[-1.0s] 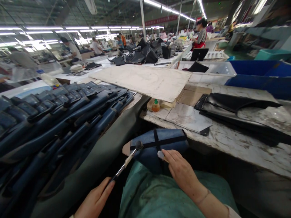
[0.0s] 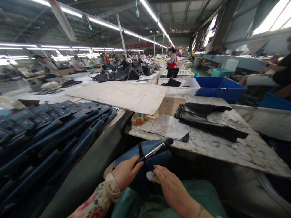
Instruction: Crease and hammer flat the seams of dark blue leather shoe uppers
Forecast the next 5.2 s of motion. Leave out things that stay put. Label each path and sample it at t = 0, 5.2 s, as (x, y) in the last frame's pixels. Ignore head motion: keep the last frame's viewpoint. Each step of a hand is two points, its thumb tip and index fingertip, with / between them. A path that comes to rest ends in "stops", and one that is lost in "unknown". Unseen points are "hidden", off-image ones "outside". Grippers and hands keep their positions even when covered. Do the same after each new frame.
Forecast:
small creasing tool with pale tip: (151, 177) (138, 117)
right hand: (165, 180)/(153, 171) (130, 125)/(136, 124)

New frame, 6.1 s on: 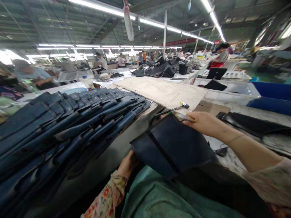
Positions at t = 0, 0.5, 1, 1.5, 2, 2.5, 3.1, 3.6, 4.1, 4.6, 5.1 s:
small creasing tool with pale tip: (183, 117) (197, 143) (202, 166) (202, 166) (204, 164) (201, 146) (178, 148) (174, 150) (173, 149) (172, 149) (170, 145)
dark blue leather shoe upper: (168, 148) (171, 164) (173, 160) (170, 157) (169, 155) (170, 153) (171, 156) (170, 159) (169, 160) (170, 158) (170, 155)
left hand: (132, 147)/(132, 143) (140, 143)/(140, 142) (173, 153)/(178, 147) (186, 157)/(191, 150) (197, 156)/(200, 150) (191, 155)/(194, 149) (170, 154)/(174, 149) (166, 163)/(168, 152) (164, 156)/(165, 150) (166, 155)/(170, 150) (168, 154)/(170, 150)
right hand: (184, 122)/(189, 125) (196, 144)/(197, 149) (203, 166)/(198, 155) (204, 167)/(199, 154) (207, 164)/(203, 153) (204, 154)/(199, 146) (181, 155)/(176, 147) (178, 155)/(173, 150) (177, 153)/(172, 150) (177, 152)/(171, 150) (176, 150)/(169, 146)

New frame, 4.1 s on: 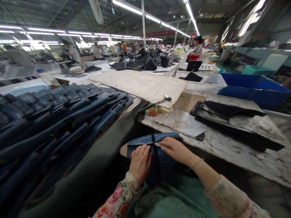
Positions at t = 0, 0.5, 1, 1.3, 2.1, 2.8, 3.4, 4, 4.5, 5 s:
metal-shafted hammer with black head: (155, 104) (155, 104) (155, 104) (155, 104) (155, 104) (155, 104) (154, 104) (145, 118) (144, 159) (141, 157)
small creasing tool with pale tip: (158, 145) (157, 145) (155, 141) (157, 146) (147, 146) (133, 146) (164, 150) (167, 153) (168, 156) (165, 158)
dark blue leather shoe upper: (155, 156) (155, 154) (156, 151) (155, 152) (153, 152) (155, 151) (161, 150) (162, 150) (160, 152) (155, 151)
left hand: (150, 153)/(151, 147) (152, 152)/(155, 146) (153, 151)/(156, 146) (153, 153)/(156, 147) (141, 153)/(145, 147) (128, 154)/(131, 147) (144, 118)/(144, 114) (141, 129)/(139, 135) (131, 172)/(132, 176) (130, 172)/(130, 176)
right hand: (162, 148)/(157, 146) (162, 148)/(156, 146) (161, 145)/(155, 141) (164, 153)/(156, 145) (150, 150)/(146, 148) (137, 149)/(133, 148) (170, 158)/(164, 150) (178, 164)/(168, 151) (179, 167)/(168, 154) (178, 169)/(165, 155)

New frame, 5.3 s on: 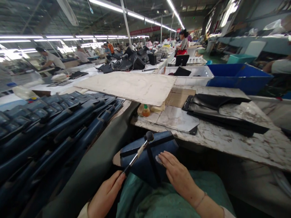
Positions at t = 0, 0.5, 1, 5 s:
metal-shafted hammer with black head: (135, 158) (135, 162) (102, 180) (145, 104)
left hand: (126, 175)/(127, 182) (124, 178)/(125, 186) (86, 213)/(92, 211) unknown

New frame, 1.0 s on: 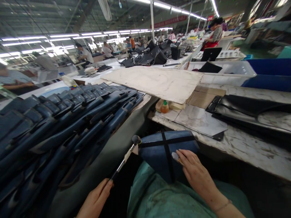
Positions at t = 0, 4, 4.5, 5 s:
metal-shafted hammer with black head: (123, 162) (166, 100) stops
small creasing tool with pale tip: (176, 157) hidden hidden outside
dark blue leather shoe upper: hidden outside hidden (161, 105)
left hand: (111, 185)/(114, 185) outside unknown

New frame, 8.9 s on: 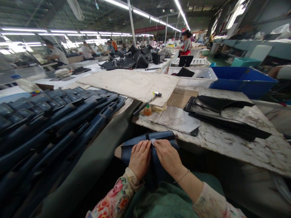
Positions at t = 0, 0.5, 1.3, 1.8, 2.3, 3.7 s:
small creasing tool with pale tip: (153, 142) (154, 143) (150, 141) (151, 139) (140, 145) (158, 150)
dark blue leather shoe upper: (151, 154) (151, 157) (150, 154) (151, 156) (149, 156) (157, 151)
left hand: (149, 151)/(151, 143) (146, 153)/(147, 145) (149, 150)/(150, 146) (144, 152)/(146, 147) (136, 154)/(138, 147) (142, 113)/(140, 106)
right hand: (158, 147)/(152, 143) (158, 148)/(154, 144) (155, 145)/(150, 142) (156, 143)/(151, 139) (146, 150)/(139, 147) (166, 160)/(158, 151)

